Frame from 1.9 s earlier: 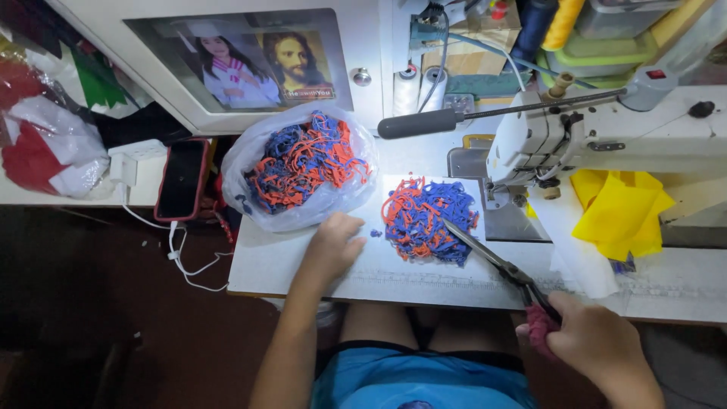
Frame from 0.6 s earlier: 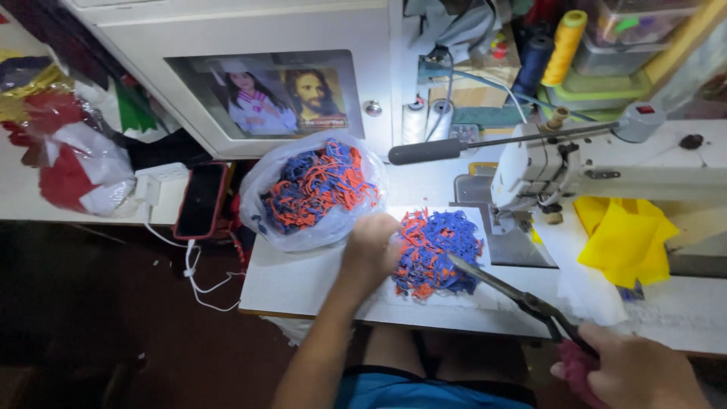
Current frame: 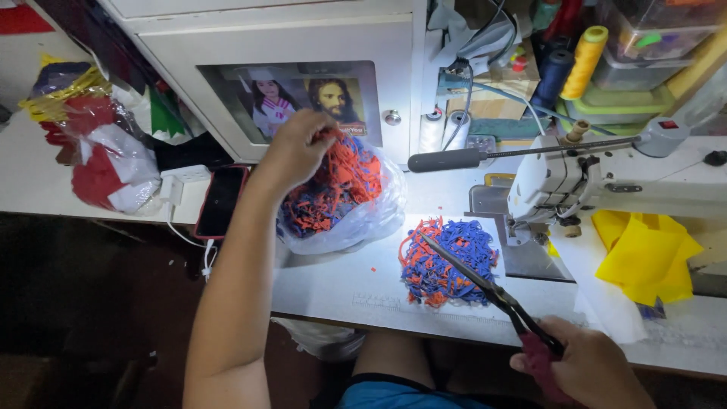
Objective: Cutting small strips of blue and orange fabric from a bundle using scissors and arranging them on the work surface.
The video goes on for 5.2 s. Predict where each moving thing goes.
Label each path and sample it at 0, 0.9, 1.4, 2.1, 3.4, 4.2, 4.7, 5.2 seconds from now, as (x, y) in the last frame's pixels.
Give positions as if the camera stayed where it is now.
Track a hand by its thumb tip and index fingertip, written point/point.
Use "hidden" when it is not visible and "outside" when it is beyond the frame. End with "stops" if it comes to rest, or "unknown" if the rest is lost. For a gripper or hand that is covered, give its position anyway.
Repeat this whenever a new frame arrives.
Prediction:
large scissors with pink-wrapped handle: (501, 298) (435, 220) (402, 207) (392, 196) (541, 295) (507, 329) (434, 330) (420, 298)
tangled blue and orange fabric bundle in plastic bag: (336, 184) (330, 198) (336, 205) (341, 200) (334, 198) (330, 199) (333, 197) (338, 196)
left hand: (329, 138)/(340, 137) (340, 167)/(343, 160) (376, 182)/(379, 181) (362, 158)/(369, 159) (438, 226)/(447, 227) (395, 249)/(418, 206) (397, 232)/(400, 234) (403, 238)/(404, 250)
right hand: (513, 363)/(530, 338) (470, 276)/(480, 253) (432, 250)/(448, 246) (416, 230)/(430, 220) (548, 358)/(567, 343) (527, 404)/(520, 373) (442, 366)/(431, 379) (416, 333)/(412, 344)

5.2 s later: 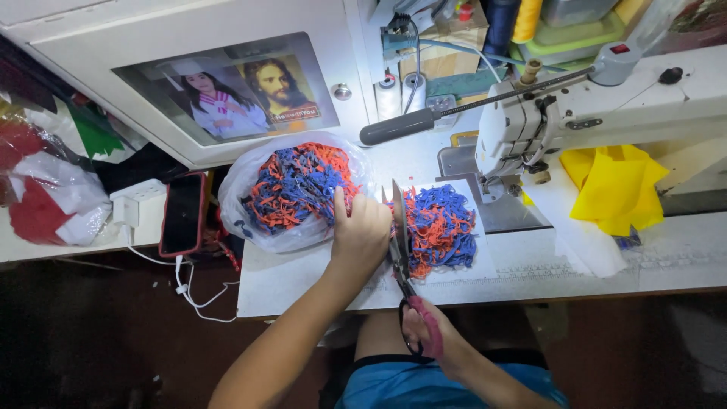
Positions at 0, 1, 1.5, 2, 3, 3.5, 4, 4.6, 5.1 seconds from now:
large scissors with pink-wrapped handle: (403, 273) (411, 260) (452, 267) (470, 281) (460, 286) (493, 290) (316, 181) (303, 164) (303, 165)
small pile of cut blue and orange fabric strips: (434, 229) (434, 229) (434, 229) (434, 229) (434, 229) (422, 227) (410, 236) stops
left hand: (374, 216)/(377, 228) (378, 223)/(378, 233) (293, 171)/(301, 175) (357, 203)/(369, 189) (345, 239)/(352, 220) (426, 249)/(415, 215) (326, 224)/(327, 207) (310, 200)/(309, 195) (323, 185)/(321, 192)
right hand: (404, 307)/(402, 319) (408, 302)/(422, 314) (455, 311)/(455, 312) (485, 337)/(489, 343) (491, 309)/(497, 337) (506, 346)/(507, 342) (363, 200)/(360, 188) (356, 164)/(344, 158) (373, 241)/(369, 239)

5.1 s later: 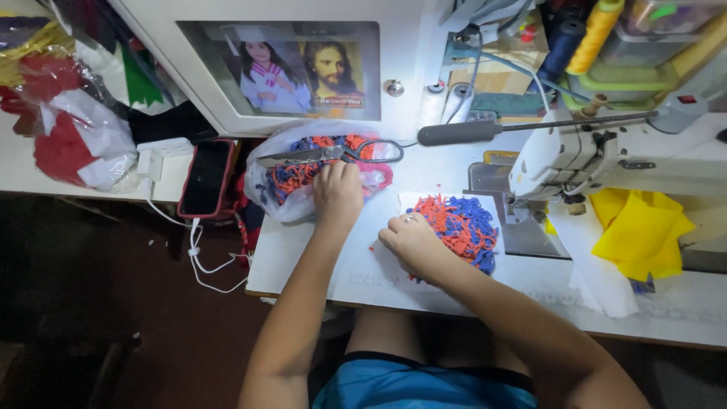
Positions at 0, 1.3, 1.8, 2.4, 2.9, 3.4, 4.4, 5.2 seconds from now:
left hand: (355, 176)/(351, 183) (393, 217)/(393, 214) (428, 215)/(431, 197) (417, 209)/(420, 188) (421, 207)/(431, 190) (420, 208)/(428, 188) (429, 213)/(443, 204) (437, 283)/(443, 264)
right hand: (390, 241)/(387, 238) (437, 190)/(445, 191) (453, 225)/(450, 207) (437, 223)/(445, 213) (451, 220)/(458, 214) (462, 220)/(453, 211) (473, 259)/(460, 250) (469, 279)/(465, 270)

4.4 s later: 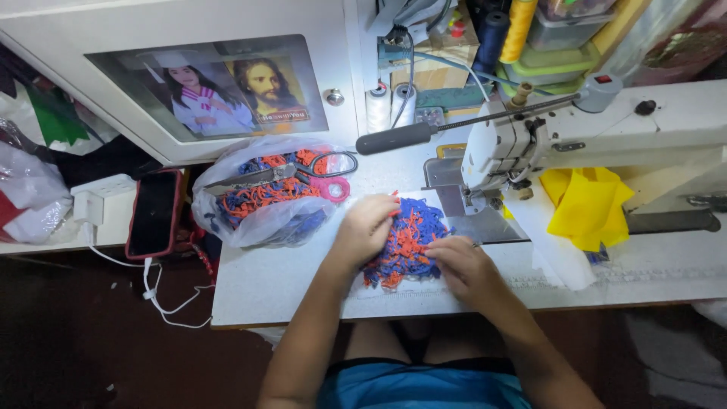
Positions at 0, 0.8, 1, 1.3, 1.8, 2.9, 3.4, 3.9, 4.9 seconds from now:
small pile of cut blue and orange fabric strips: (406, 244) (403, 241) (401, 240) (402, 242) (402, 255) (408, 257) (402, 261) (400, 265) (404, 246)
left hand: (390, 219)/(402, 208) (407, 288)/(409, 269) (412, 282)/(407, 283) (399, 277)/(396, 273) (380, 211)/(385, 199) (402, 224)/(410, 214) (428, 225)/(432, 220) (425, 227)/(430, 221) (421, 273)/(416, 236)
right hand: (438, 260)/(424, 253) (437, 280)/(431, 271) (436, 279)/(431, 281) (443, 272)/(435, 270) (399, 212)/(399, 208) (443, 231)/(438, 216) (431, 257)/(435, 241) (437, 261)/(442, 238) (430, 223)/(422, 219)

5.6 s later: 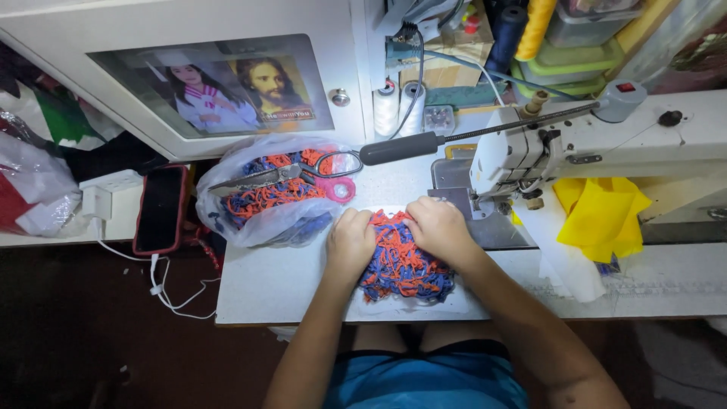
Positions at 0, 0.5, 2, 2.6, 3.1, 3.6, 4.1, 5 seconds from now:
left hand: (371, 227)/(371, 217) (402, 282)/(405, 274) (362, 225)/(378, 219) (384, 241)/(392, 237) (444, 297)/(435, 264) (438, 266)/(428, 243) (433, 260)/(425, 235) (431, 228)/(436, 215)
right hand: (405, 223)/(411, 216) (392, 226)/(396, 222) (389, 225)/(389, 212) (421, 222)/(415, 209) (401, 232)/(399, 229) (416, 215)/(413, 212) (458, 225)/(447, 215) (464, 264)/(452, 248)

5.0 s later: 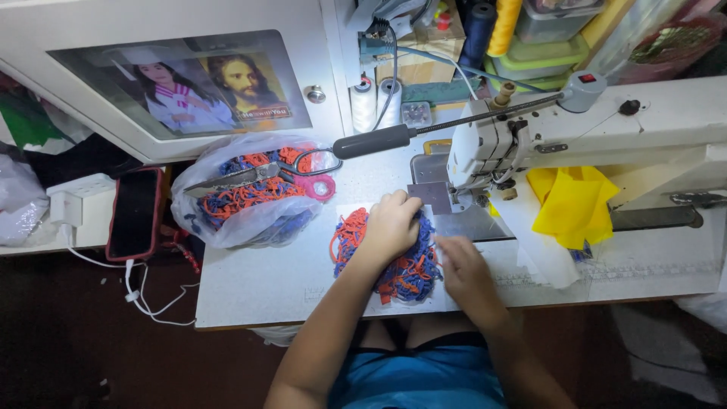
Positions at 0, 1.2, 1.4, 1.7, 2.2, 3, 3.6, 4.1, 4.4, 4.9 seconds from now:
small pile of cut blue and orange fabric strips: (392, 257) (377, 254) (379, 255) (380, 260) (379, 257) (385, 246) stops
left hand: (413, 222)/(417, 209) (334, 229)/(347, 204) (326, 226)/(338, 202) (359, 220)/(355, 203) (367, 243)/(364, 220) (387, 292)/(376, 292) (389, 288)/(380, 281) (386, 297)/(373, 282) (377, 280)/(376, 263) (418, 302)/(410, 278)
right hand: (446, 255)/(433, 241) (385, 255)/(392, 214) (403, 231)/(402, 203) (381, 237)/(380, 213) (383, 277)/(378, 229) (402, 289)/(402, 287) (397, 265)/(395, 253) (395, 280)/(390, 281) (420, 271)/(414, 265) (426, 294)/(421, 278)

